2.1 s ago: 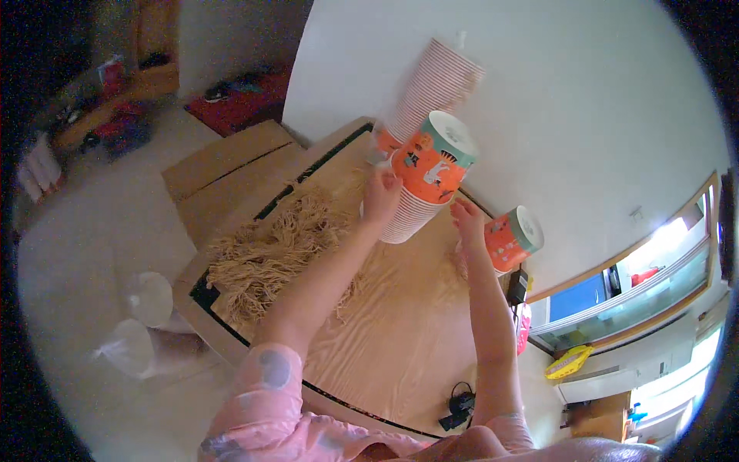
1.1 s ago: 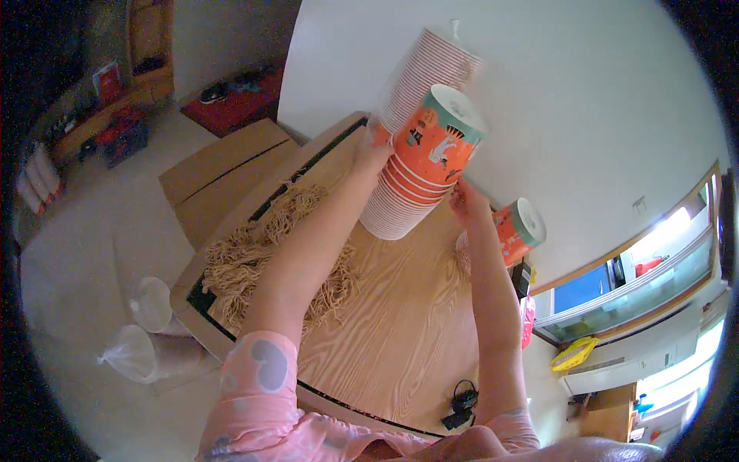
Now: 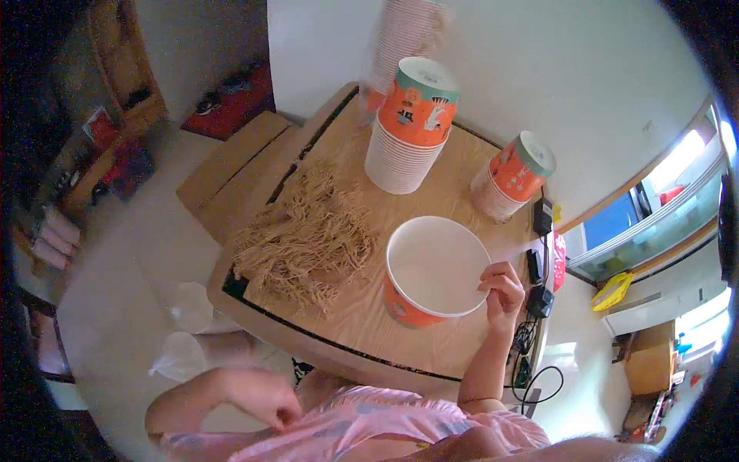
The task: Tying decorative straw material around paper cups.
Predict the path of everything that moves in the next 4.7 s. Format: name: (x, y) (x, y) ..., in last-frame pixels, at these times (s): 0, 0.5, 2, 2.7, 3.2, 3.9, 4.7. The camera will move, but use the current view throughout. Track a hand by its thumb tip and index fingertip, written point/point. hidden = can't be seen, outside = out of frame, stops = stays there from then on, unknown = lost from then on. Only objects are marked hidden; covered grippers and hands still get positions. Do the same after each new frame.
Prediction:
orange and green paper cup: (434, 275) (442, 290) (433, 309) stops
strand of tan straw twine: hidden hidden hidden (314, 262) (373, 355) (393, 365) (412, 375)
left hand: (279, 431)/(288, 425) outside (303, 262)/(298, 259) (305, 273)/(308, 271) (368, 351)/(368, 345) (346, 359)/(343, 356) (399, 292)/(398, 263)
right hand: (487, 290)/(484, 289) (493, 313)/(485, 312) (461, 357)/(459, 354) (408, 363)/(405, 357) (391, 360)/(378, 357) (465, 357)/(449, 367) (451, 358)/(440, 361)

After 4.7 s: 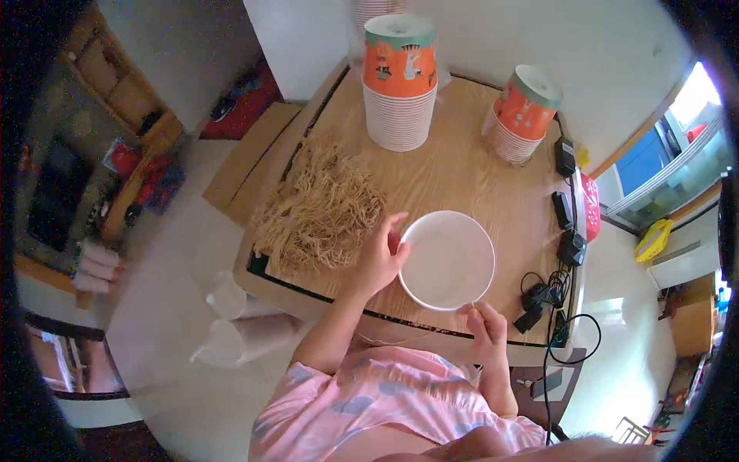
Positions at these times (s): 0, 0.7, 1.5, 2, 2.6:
strand of tan straw twine: (430, 331) (440, 282) (422, 260) (431, 264) (432, 261)
left hand: (410, 245)/(403, 216) (420, 291)/(425, 273) (419, 255)/(413, 259) (425, 267)/(429, 250) (426, 263)/(427, 258)
right hand: (469, 311)/(458, 315) (469, 286)/(463, 285) (430, 270)/(434, 266) (439, 267)/(441, 265) (437, 268)/(442, 264)

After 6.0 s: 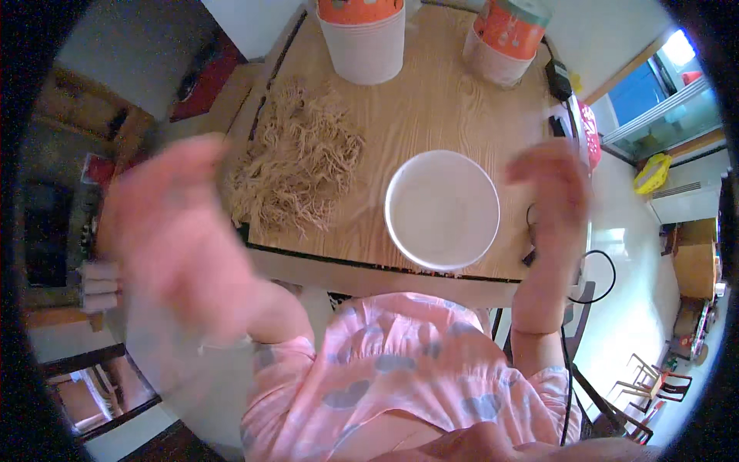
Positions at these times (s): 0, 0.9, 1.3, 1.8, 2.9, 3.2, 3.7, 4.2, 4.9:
orange and green paper cup: (442, 210) (459, 223) (459, 223) (457, 224) (466, 230) (461, 250) (454, 270) (460, 279) (459, 276)
strand of tan straw twine: hidden (419, 181) (418, 184) (416, 183) (403, 209) (419, 195) (430, 202) (441, 202) (446, 193)
left hand: (170, 222)/(172, 184) (408, 196)/(417, 178) (409, 196)/(418, 179) (405, 194)/(411, 179) (414, 181)/(416, 183) (426, 179)/(428, 177) (432, 182)/(435, 179) (441, 183)/(440, 181) (451, 197)/(448, 195)
right hand: (535, 165)/(521, 167) (435, 189)/(441, 183) (434, 189)/(437, 183) (428, 188)/(431, 183) (473, 180)/(473, 165) (459, 180)/(453, 184) (458, 203)/(453, 204) (443, 201)/(442, 202) (448, 177)/(446, 191)

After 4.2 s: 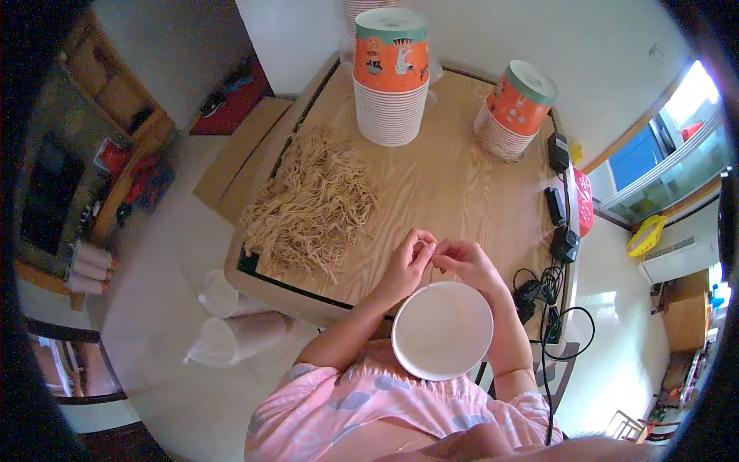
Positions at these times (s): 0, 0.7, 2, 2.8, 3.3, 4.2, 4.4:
left hand: (434, 247)/(433, 245) (441, 259)/(439, 258) (439, 261)/(432, 262) (439, 260)/(431, 265) (422, 268)/(417, 263) (432, 270)/(429, 262) (434, 268)/(431, 267)
right hand: (434, 262)/(433, 263) (440, 242)/(438, 254) (447, 252)/(450, 258) (448, 254)/(448, 259) (447, 253)/(446, 258) (439, 258)/(439, 255) (443, 257)/(446, 252)

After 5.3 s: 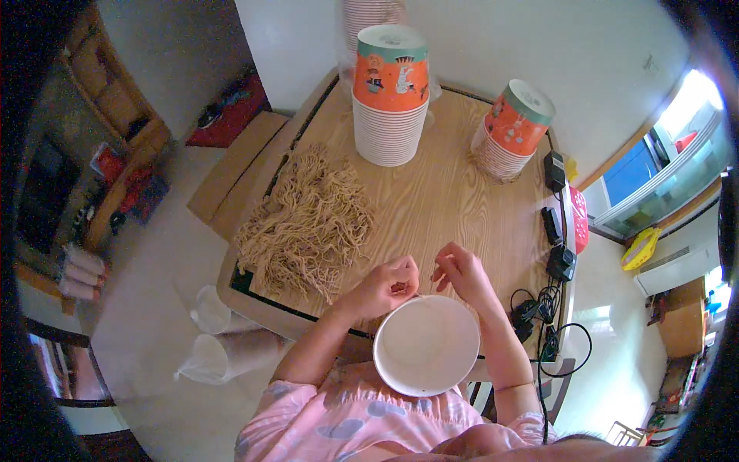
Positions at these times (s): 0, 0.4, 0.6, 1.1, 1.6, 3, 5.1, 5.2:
strand of tan straw twine: (420, 291) (433, 289) (437, 286) (431, 286) stops
left hand: (416, 292)/(414, 290) (426, 295)/(427, 289) (432, 292)/(431, 286) (428, 277)/(427, 283) (425, 284)/(425, 290) (422, 292)/(421, 289) stops
right hand: (441, 258)/(439, 262) (439, 272)/(437, 278) (444, 276)/(442, 277) (439, 286)/(444, 285) (436, 293)/(443, 292) (432, 293)/(431, 288) (426, 293)/(429, 282) (427, 292)/(429, 282)

